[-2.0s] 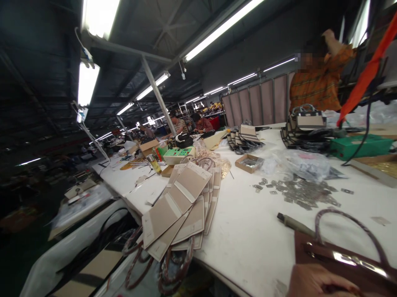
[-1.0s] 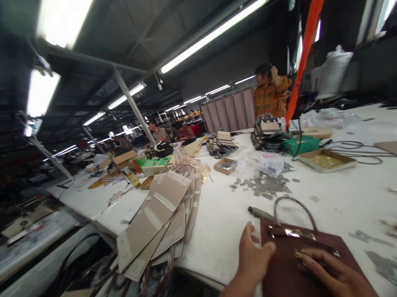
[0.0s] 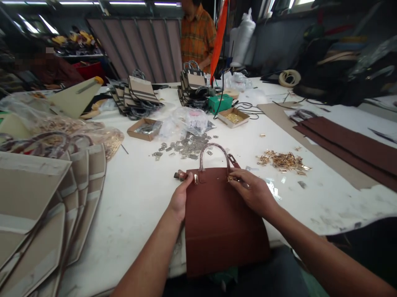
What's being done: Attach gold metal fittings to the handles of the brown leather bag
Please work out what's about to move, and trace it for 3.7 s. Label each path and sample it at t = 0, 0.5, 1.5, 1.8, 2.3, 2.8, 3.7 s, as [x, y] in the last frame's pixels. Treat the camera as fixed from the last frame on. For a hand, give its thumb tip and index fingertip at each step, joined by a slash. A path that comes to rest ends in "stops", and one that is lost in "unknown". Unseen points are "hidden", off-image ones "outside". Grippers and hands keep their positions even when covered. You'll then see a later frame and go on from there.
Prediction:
small gold metal fitting: [231, 178] [220, 177] [218, 179] stops
right hand: [233, 181]/[229, 178] [226, 177]/[220, 174] [222, 181]/[216, 177] [222, 180]/[215, 177] [222, 181]/[215, 179] [220, 182]/[216, 182] [220, 183]/[217, 183]

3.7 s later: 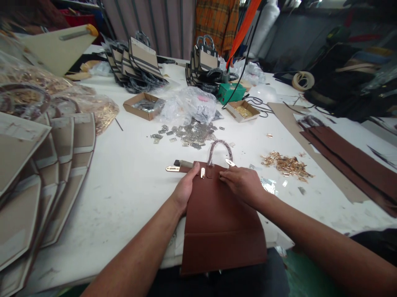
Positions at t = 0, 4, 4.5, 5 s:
brown leather bag panel with beige lining: [222, 217] hidden hidden [36, 131]
stack of brown leather bag panels: [355, 163] [395, 142] hidden hidden
right hand: [224, 178]/[221, 178] outside unknown

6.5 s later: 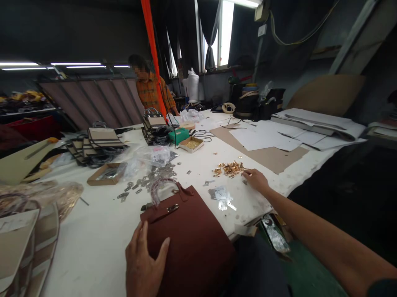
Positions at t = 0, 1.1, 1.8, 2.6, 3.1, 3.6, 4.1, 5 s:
stack of brown leather bag panels: [186, 243] [179, 254] [178, 256] [175, 257] [174, 245] [183, 231] [186, 239] [183, 251]
small gold metal fitting: hidden [159, 225] [155, 229] [148, 231] stops
left hand: [164, 238]/[145, 221] [138, 228]/[139, 227] [134, 239]/[142, 235] [134, 241]/[141, 234] [135, 233]/[141, 231] [144, 224]/[129, 223] [172, 211]/[172, 198] [192, 190]/[193, 186]
right hand: [244, 173]/[243, 173] [152, 229]/[161, 229] [151, 235]/[152, 229] [144, 236]/[141, 234] [174, 203]/[171, 207] [229, 176]/[229, 174] [233, 177]/[232, 184] [180, 209]/[172, 205]

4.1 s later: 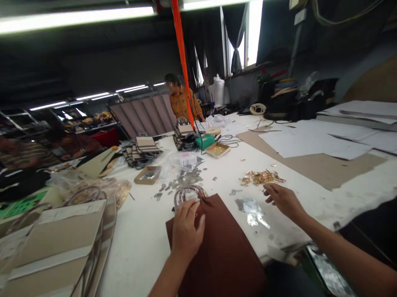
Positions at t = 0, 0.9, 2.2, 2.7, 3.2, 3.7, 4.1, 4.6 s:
stack of brown leather bag panels: [214, 247] [211, 259] [217, 264] [217, 267] [215, 266] [217, 266] [215, 265] [218, 256]
left hand: [200, 217]/[201, 204] [220, 198]/[221, 194] [212, 216]/[213, 212] [214, 217]/[214, 213] [214, 215]/[215, 213] [213, 214]/[217, 213] [216, 214]/[218, 216] [205, 216]/[207, 205]
right hand: [266, 189]/[265, 196] [209, 215]/[201, 211] [221, 210]/[219, 211] [222, 213]/[218, 209] [223, 213]/[220, 209] [223, 213]/[218, 212] [225, 209]/[220, 197] [222, 205]/[223, 201]

